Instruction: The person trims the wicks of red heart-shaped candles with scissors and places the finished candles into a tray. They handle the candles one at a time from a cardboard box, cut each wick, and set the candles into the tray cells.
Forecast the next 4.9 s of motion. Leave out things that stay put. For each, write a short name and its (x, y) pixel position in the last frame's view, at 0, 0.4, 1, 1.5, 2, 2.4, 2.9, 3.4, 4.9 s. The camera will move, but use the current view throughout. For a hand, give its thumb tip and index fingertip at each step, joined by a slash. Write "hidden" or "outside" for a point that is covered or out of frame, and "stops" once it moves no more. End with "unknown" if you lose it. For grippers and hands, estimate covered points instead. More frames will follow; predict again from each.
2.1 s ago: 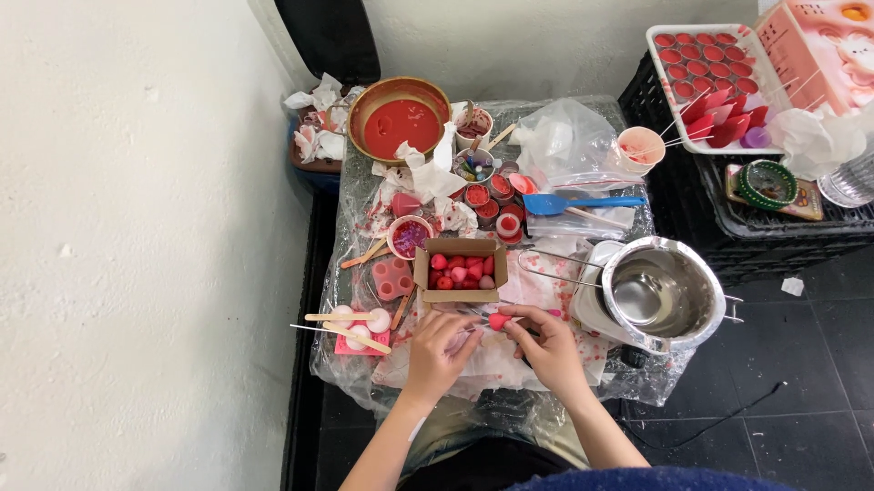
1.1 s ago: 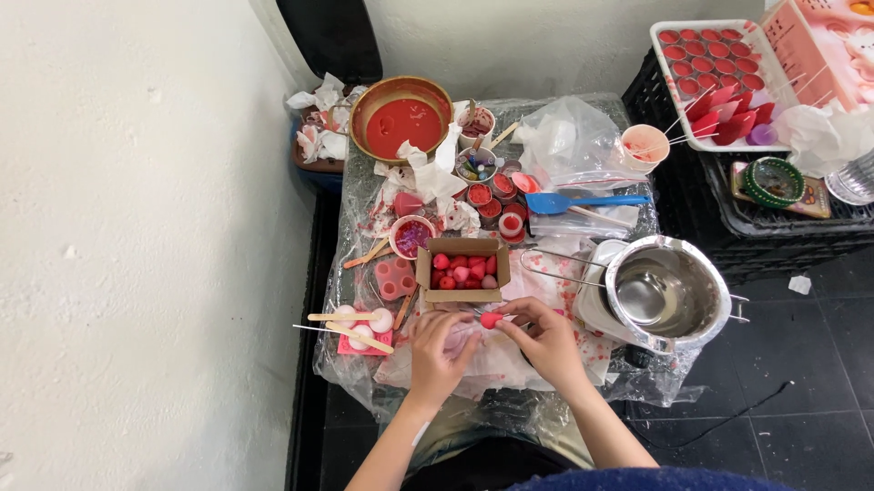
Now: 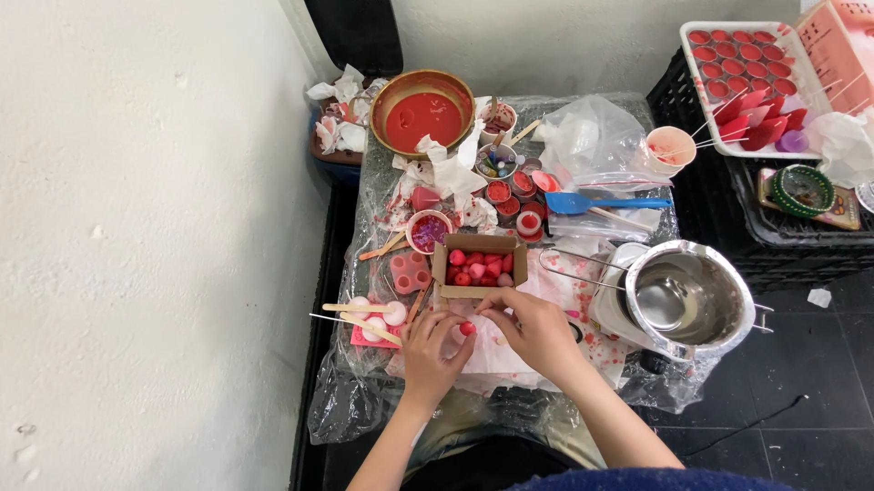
left hand: (473, 337)/(462, 323) (471, 338)/(463, 324) (470, 338)/(461, 326) (470, 340)/(459, 319) (483, 350)/(466, 307) stops
right hand: (483, 316)/(485, 304) (484, 317)/(486, 305) (482, 333)/(482, 323) (494, 333)/(488, 318) (484, 343)/(475, 325) (482, 341)/(478, 327) (497, 336)/(497, 312) (515, 336)/(526, 332) (506, 344)/(505, 330)

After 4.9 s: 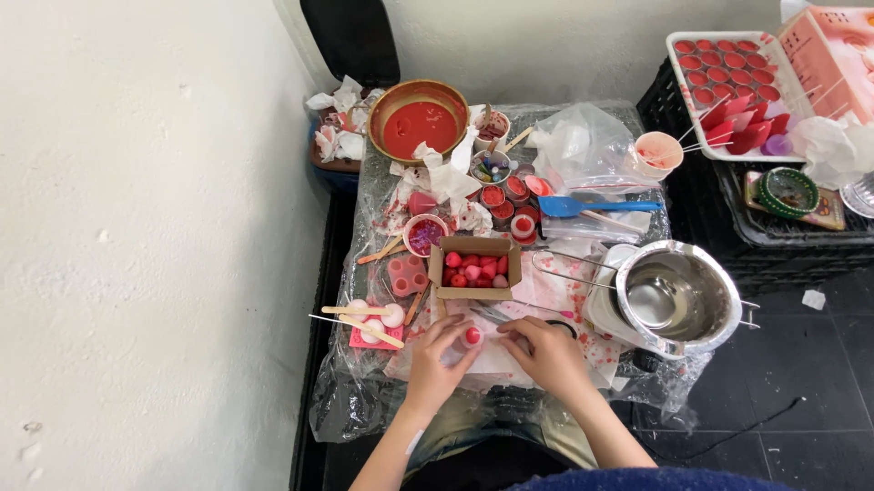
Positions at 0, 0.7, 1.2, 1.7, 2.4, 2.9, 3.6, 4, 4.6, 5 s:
black-handled scissors: (527, 329) (527, 329) (527, 329) (530, 329) (534, 346) (534, 362) (508, 346) stops
left hand: (478, 348)/(471, 325) (475, 341)/(471, 329) (476, 341)/(470, 330) (480, 346)/(468, 320) (451, 341)/(462, 321) (456, 320)/(463, 318) (468, 335)/(474, 327) (471, 337)/(472, 330) (475, 336)/(479, 324) (478, 334)/(478, 329)
right hand: (503, 343)/(502, 330) (477, 335)/(478, 323) (474, 332)/(473, 324) (536, 333)/(531, 322) (549, 382)/(549, 340) (540, 414)/(533, 349) (509, 396)/(507, 343) (508, 391)/(504, 339) (500, 388)/(504, 343) (503, 385)/(511, 348)

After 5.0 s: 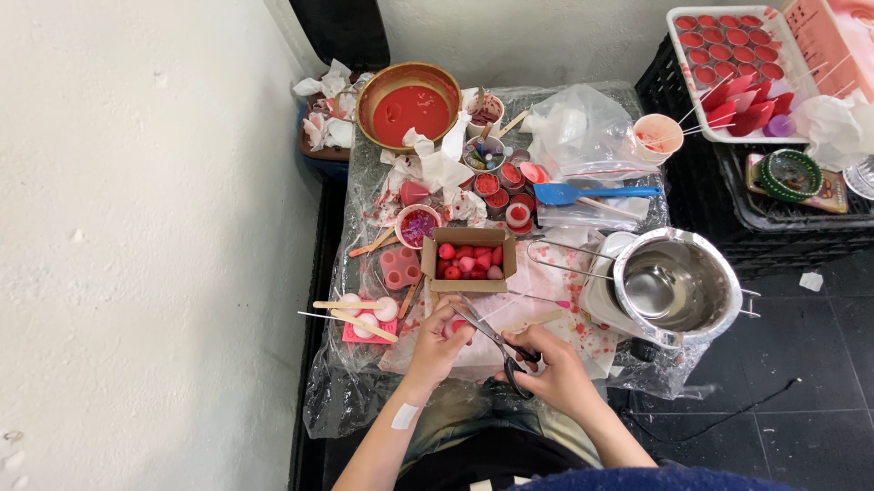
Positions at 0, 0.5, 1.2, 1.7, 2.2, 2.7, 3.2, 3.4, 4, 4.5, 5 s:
pink candle with bright red top: (459, 327) (457, 327) (446, 328) (452, 330) (472, 342) (477, 343) (475, 340) (472, 344) (483, 324) (492, 320) (504, 310)
black-handled scissors: (501, 344) (520, 343) (510, 333) (511, 327) (522, 327) stops
left hand: (473, 328)/(474, 323) (457, 313)/(468, 313) (439, 317)/(450, 313) (445, 319)/(455, 318) (458, 345)/(462, 314) (464, 342)/(465, 325) (453, 330)/(463, 317) (442, 312)/(469, 313) (445, 319)/(469, 312) (473, 329)/(482, 324) (486, 333)/(484, 327)
right hand: (499, 379)/(506, 342) (528, 371)/(524, 337) (526, 359)/(515, 322) (520, 343)/(517, 321) (482, 348)/(474, 332) (484, 350)/(480, 336) (488, 353)/(489, 314) (477, 367)/(474, 326) (478, 345)/(492, 311) (484, 342)/(498, 304) (499, 334)/(509, 298)

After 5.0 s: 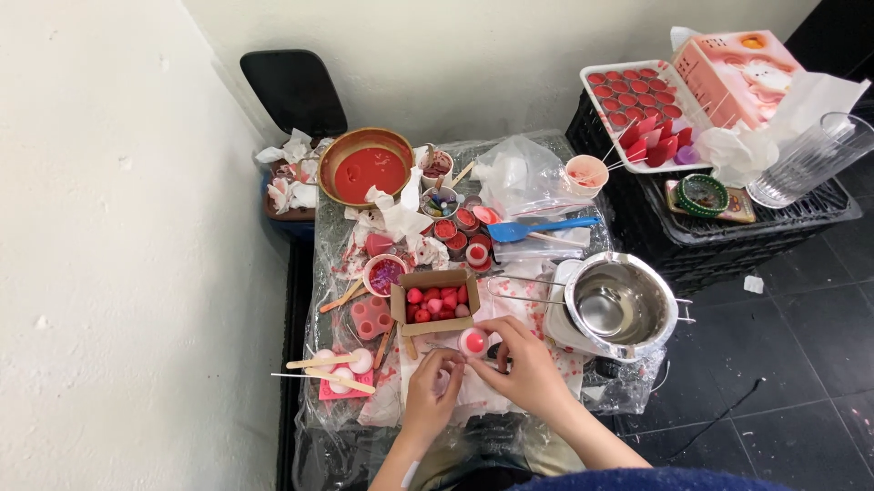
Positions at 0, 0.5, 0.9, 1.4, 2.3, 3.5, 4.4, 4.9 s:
pink candle with bright red top: (474, 342) (473, 337) (504, 297) (559, 246) (556, 244) (465, 376) (464, 371) (456, 370)
black-handled scissors: (498, 355) (498, 355) (498, 355) (498, 355) (498, 355) (498, 355) (498, 355) (482, 368)
pink candle with darker red top: (477, 254) (477, 254) (477, 254) (479, 251) (483, 246) (432, 372) stops
left hand: (461, 366)/(458, 361) (464, 361)/(458, 353) (468, 326)/(465, 313) (487, 270)/(475, 259) (489, 264)/(478, 243) (444, 385)/(423, 359) (468, 369)/(472, 361) (460, 364)/(465, 361)
right hand: (473, 365)/(478, 330) (472, 357)/(478, 323) (504, 318)/(507, 283) (553, 259)/(565, 241) (556, 259)/(561, 236) (463, 389)/(470, 379) (490, 379)/(501, 333) (502, 391)/(490, 344)

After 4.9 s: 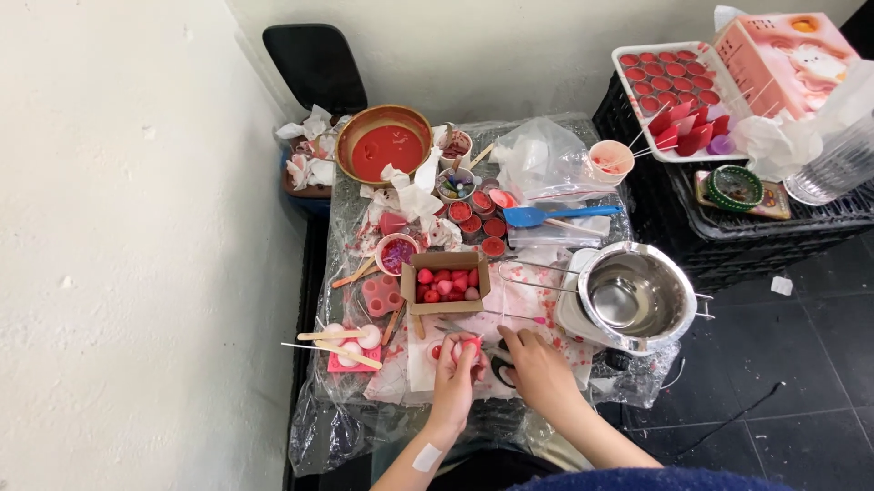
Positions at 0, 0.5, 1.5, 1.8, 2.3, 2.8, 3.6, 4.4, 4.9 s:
black-handled scissors: (492, 349) (542, 370) (515, 371) (516, 371) (515, 371) (513, 371) (512, 371) (519, 370) (518, 343)
left hand: (470, 345)/(475, 342) (474, 341)/(477, 340) (486, 345)/(485, 342) (489, 345)/(487, 342) (492, 349)/(489, 342) (495, 351)/(490, 347) (491, 356)/(484, 350) (498, 353)/(490, 348) (478, 352)/(474, 328)
right hand: (510, 374)/(501, 327) (538, 405)/(549, 353) (511, 405)/(512, 358) (511, 403)/(512, 361) (511, 407)/(512, 363) (510, 411)/(511, 364) (507, 409)/(513, 368) (505, 402)/(520, 370) (510, 369)/(536, 338)

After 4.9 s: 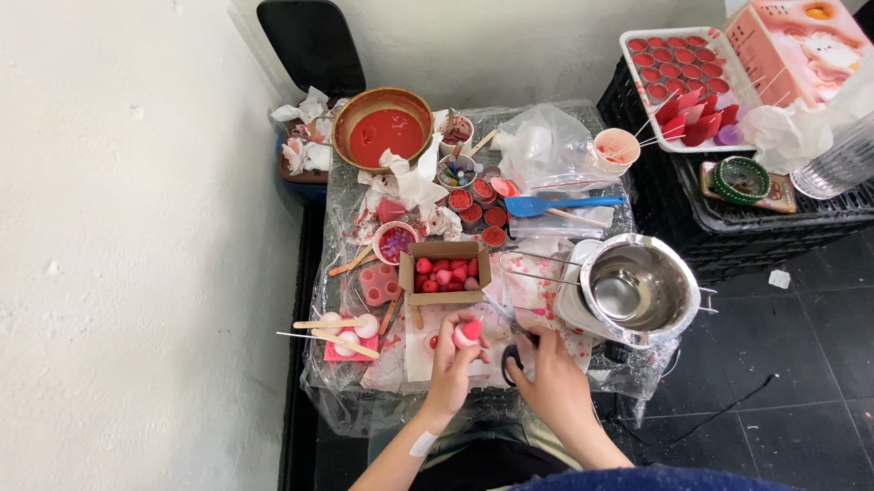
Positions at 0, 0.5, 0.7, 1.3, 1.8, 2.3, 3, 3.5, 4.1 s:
pink candle with bright red top: (467, 334) (460, 328) (454, 327) (466, 340) (481, 324) (475, 328) (516, 319) (742, 208) (724, 86)
black-handled scissors: (518, 336) (506, 348) (506, 348) (505, 355) (505, 355) (505, 355) (505, 355) (505, 355) hidden
pink candle with darker red top: (433, 344) (433, 344) (433, 344) (433, 344) (433, 344) (436, 348) (471, 291) (634, 178) (655, 65)
left hand: (477, 345)/(474, 320) (444, 322)/(475, 315) (437, 320)/(472, 320) (449, 328)/(469, 304) (445, 373)/(413, 346) (452, 359)/(434, 336) (482, 311)/(465, 276) (635, 201)/(626, 168) (665, 76)/(654, 65)
right hand: (510, 362)/(537, 331) (518, 372)/(540, 355) (517, 366)/(543, 355) (469, 362)/(468, 327) (476, 343)/(486, 311) (471, 348)/(480, 316) (507, 345)/(513, 308) (724, 228)/(742, 193) (709, 97)/(727, 77)

